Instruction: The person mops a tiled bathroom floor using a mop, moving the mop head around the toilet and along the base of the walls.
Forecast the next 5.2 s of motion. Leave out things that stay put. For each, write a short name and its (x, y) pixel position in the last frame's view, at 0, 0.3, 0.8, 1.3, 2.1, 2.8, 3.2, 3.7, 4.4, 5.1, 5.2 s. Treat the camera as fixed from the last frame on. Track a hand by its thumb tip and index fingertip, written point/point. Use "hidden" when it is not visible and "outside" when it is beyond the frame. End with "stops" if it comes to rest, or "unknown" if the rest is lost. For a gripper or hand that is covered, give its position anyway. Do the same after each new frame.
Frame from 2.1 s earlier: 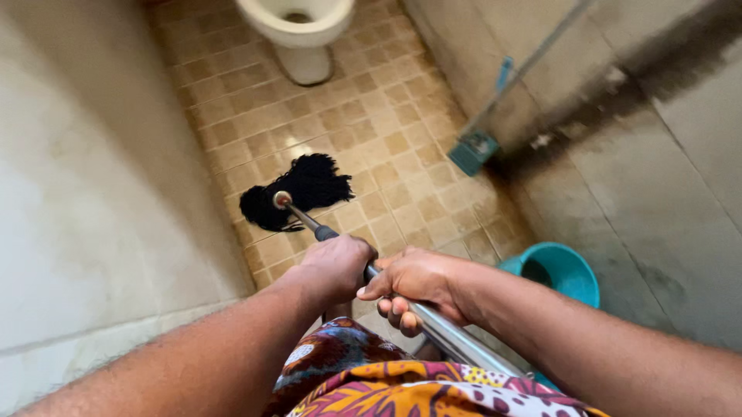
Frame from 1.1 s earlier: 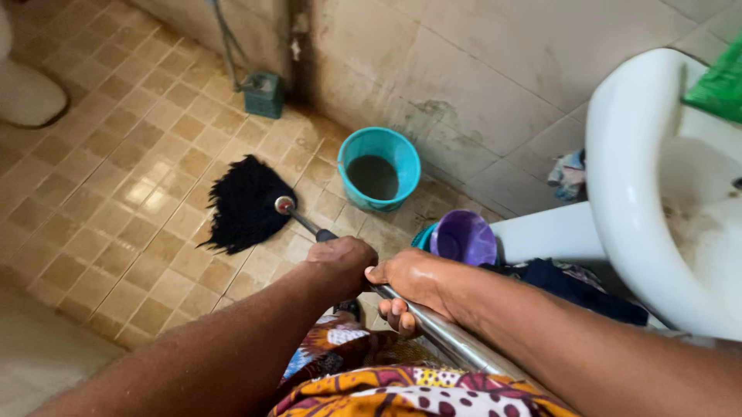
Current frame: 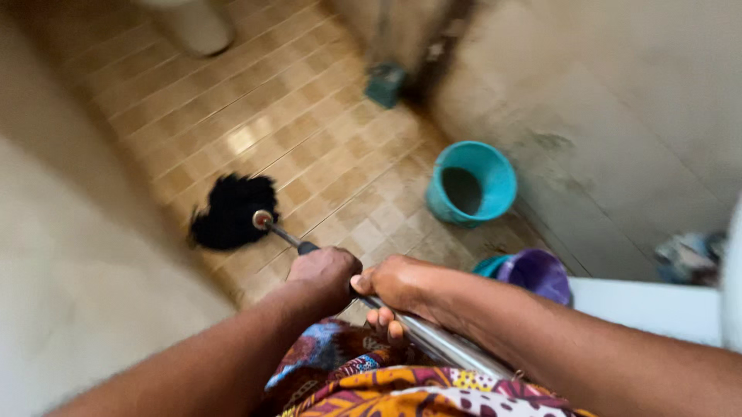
black string mop with metal handle: (306, 248) (434, 232) (500, 226) (281, 272) (291, 201) (275, 165) (240, 175) (371, 18) (227, 69) (285, 41) (338, 22)
left hand: (352, 285)/(349, 284) (461, 289)/(456, 285) (518, 286)/(519, 276) (332, 307)/(335, 297) (338, 238)/(340, 236) (327, 192)/(330, 188) (300, 197)/(296, 193) (401, 69)/(403, 69) (286, 98)/(288, 92) (328, 79)/(334, 76) (377, 72)/(379, 63)
right hand: (353, 279)/(352, 295) (473, 276)/(470, 293) (524, 300)/(531, 281) (330, 343)/(330, 315) (344, 261)/(346, 252) (337, 209)/(337, 204) (305, 208)/(308, 206) (406, 63)/(411, 56) (284, 101)/(282, 95) (342, 83)/(345, 79) (384, 68)/(387, 63)

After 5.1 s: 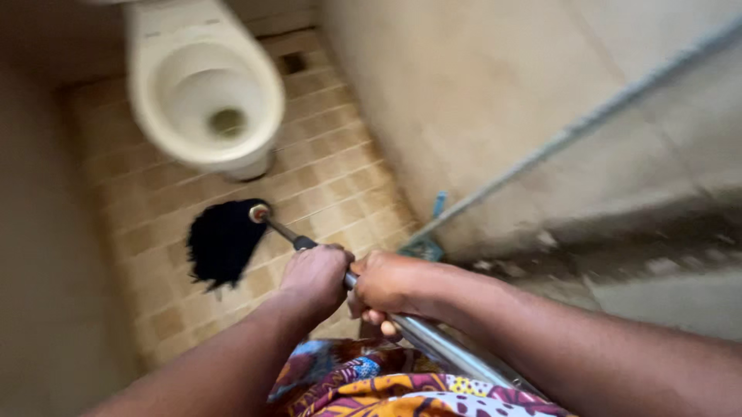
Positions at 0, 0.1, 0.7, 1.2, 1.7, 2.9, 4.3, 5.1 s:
black string mop with metal handle: (303, 243) (362, 231) (314, 235) (117, 348) (254, 255) (131, 306) (132, 282) (345, 229)
left hand: (339, 282)/(346, 277) (393, 286)/(398, 271) (360, 270)/(365, 263) (204, 364)/(204, 341) (304, 286)/(311, 281) (197, 321)/(208, 313) (221, 290)/(220, 279) (382, 277)/(391, 270)
right hand: (352, 314)/(357, 308) (402, 302)/(406, 297) (355, 299)/(359, 289) (182, 395)/(186, 388) (304, 313)/(308, 304) (200, 354)/(201, 344) (204, 321)/(207, 309) (381, 293)/(388, 284)

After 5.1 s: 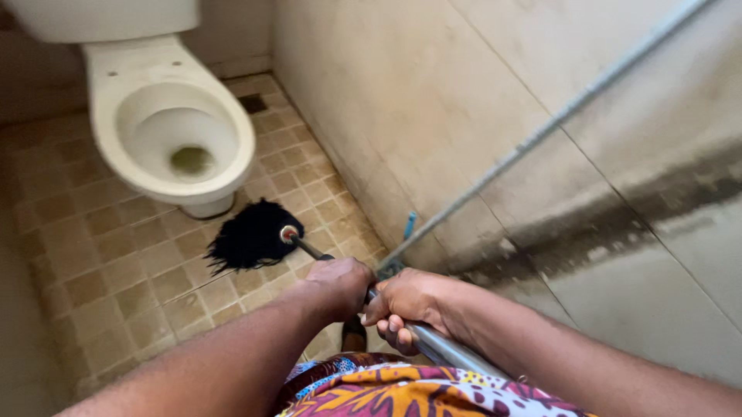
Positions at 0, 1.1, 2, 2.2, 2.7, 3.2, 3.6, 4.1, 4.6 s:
black string mop with metal handle: (325, 258) (154, 309) (264, 249) (250, 249) (341, 212) (341, 184) (329, 160) (346, 131) (304, 110)
left hand: (363, 304)/(370, 296) (221, 323)/(229, 315) (314, 282)/(318, 274) (298, 281)/(302, 273) (372, 253)/(369, 251) (370, 218)/(374, 217) (354, 198)/(354, 199) (366, 168)/(367, 171) (324, 147)/(329, 148)
right hand: (364, 319)/(371, 309) (226, 353)/(224, 344) (307, 297)/(314, 298) (300, 293)/(303, 289) (376, 258)/(384, 251) (371, 230)/(374, 227) (361, 200)/(359, 196) (366, 165)/(371, 165) (335, 147)/(327, 149)

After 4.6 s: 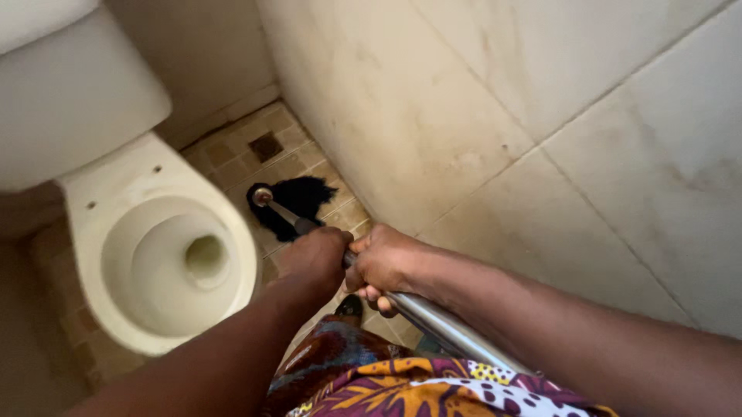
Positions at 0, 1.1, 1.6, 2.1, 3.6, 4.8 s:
black string mop with metal handle: (305, 226) (360, 340) (338, 411) outside outside outside
left hand: (339, 261)/(346, 255) (399, 370)/(404, 354) outside outside outside outside
right hand: (350, 287)/(342, 278) outside/(401, 406) outside outside outside outside

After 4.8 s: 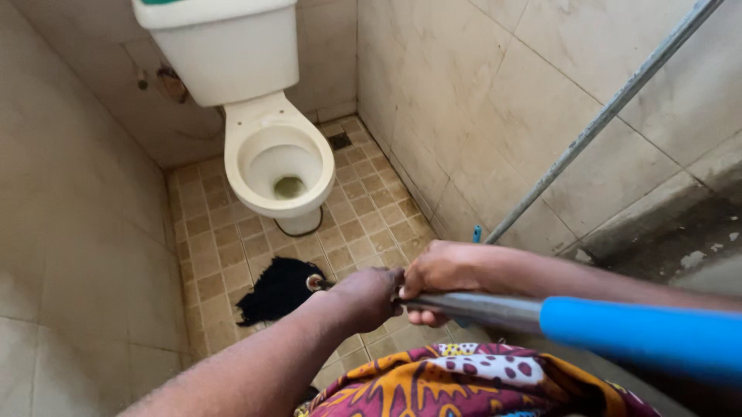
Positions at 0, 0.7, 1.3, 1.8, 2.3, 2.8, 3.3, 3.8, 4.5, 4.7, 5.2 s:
black string mop with metal handle: (403, 297) (349, 289) (348, 290) (310, 321) (260, 388) (408, 345) (399, 365) outside (470, 396) (451, 396) outside
left hand: (398, 313)/(401, 288) (404, 344)/(406, 319) (382, 337)/(394, 324) (376, 369)/(366, 357) (342, 404)/(333, 395) (469, 410)/(452, 394) outside/(441, 411) outside outside outside outside
right hand: (405, 292)/(402, 303) (426, 351)/(404, 335) (390, 347)/(398, 349) (359, 380)/(370, 375) outside outside outside outside outside outside outside

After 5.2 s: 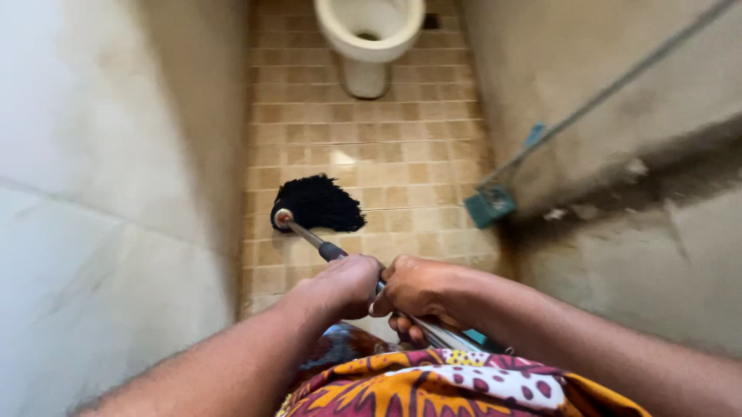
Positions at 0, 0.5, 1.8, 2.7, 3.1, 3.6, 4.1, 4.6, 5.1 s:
black string mop with metal handle: (330, 251) (415, 263) (388, 298) (424, 297) (329, 309) (457, 320) (427, 315) (359, 331) (510, 355)
left hand: (366, 302)/(373, 289) (460, 335)/(442, 317) (431, 367)/(425, 341) (453, 353)/(458, 341) (379, 363)/(377, 346) (488, 396)/(483, 377) (458, 371)/(464, 358) (406, 381)/(400, 365) outside/(531, 412)
right hand: (371, 311)/(378, 311) (451, 338)/(456, 344) (433, 373)/(440, 379) (462, 374)/(464, 373) (376, 379)/(382, 379) (488, 408)/(489, 412) (461, 397)/(463, 393) (407, 408)/(408, 401) outside

